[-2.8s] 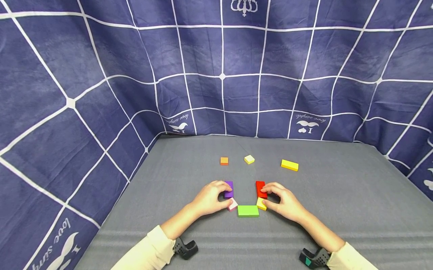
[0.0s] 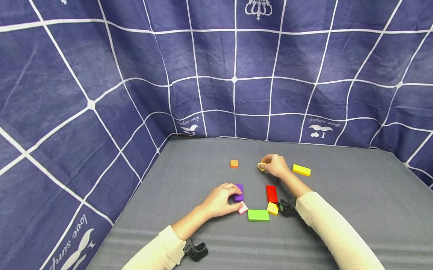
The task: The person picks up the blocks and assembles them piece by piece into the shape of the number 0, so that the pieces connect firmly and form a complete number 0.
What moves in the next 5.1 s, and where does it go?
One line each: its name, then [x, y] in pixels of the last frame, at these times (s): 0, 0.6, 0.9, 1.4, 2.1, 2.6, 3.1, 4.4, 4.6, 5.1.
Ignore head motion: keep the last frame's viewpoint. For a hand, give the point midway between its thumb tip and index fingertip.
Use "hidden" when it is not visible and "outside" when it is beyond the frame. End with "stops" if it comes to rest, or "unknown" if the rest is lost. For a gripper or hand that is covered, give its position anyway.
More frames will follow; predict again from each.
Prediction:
small pale yellow block: [262, 167] [266, 175] [265, 178] [266, 180] stops
left hand: [240, 203] [240, 202] [240, 202] [240, 202] [240, 202] [240, 202] [240, 202] [232, 168] stops
right hand: [260, 165] [264, 174] [263, 178] [264, 180] [266, 180] [271, 185] stops

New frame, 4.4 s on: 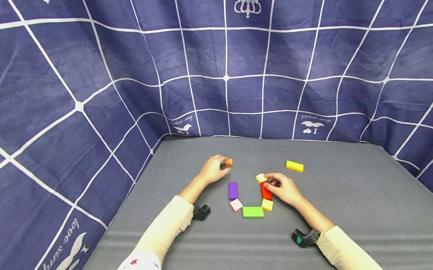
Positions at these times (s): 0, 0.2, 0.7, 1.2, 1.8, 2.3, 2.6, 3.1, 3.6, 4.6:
small orange block: [229, 162] [229, 162] [229, 161] [232, 166] [235, 175] stops
left hand: [226, 166] [227, 163] [226, 163] [228, 168] [233, 177] [232, 180] [232, 180] [230, 179] [233, 185] [232, 186]
right hand: [264, 183] [264, 183] [264, 183] [264, 183] [264, 183] [264, 184] [264, 184] [265, 184] [265, 183] [281, 172]

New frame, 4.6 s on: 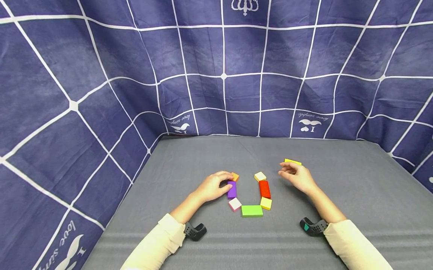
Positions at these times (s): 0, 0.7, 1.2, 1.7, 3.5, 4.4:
long yellow block: [293, 163] [292, 164] [292, 164] [286, 164] [246, 172] hidden
right hand: [279, 170] [291, 164] [292, 165] [286, 165] [244, 173] unknown

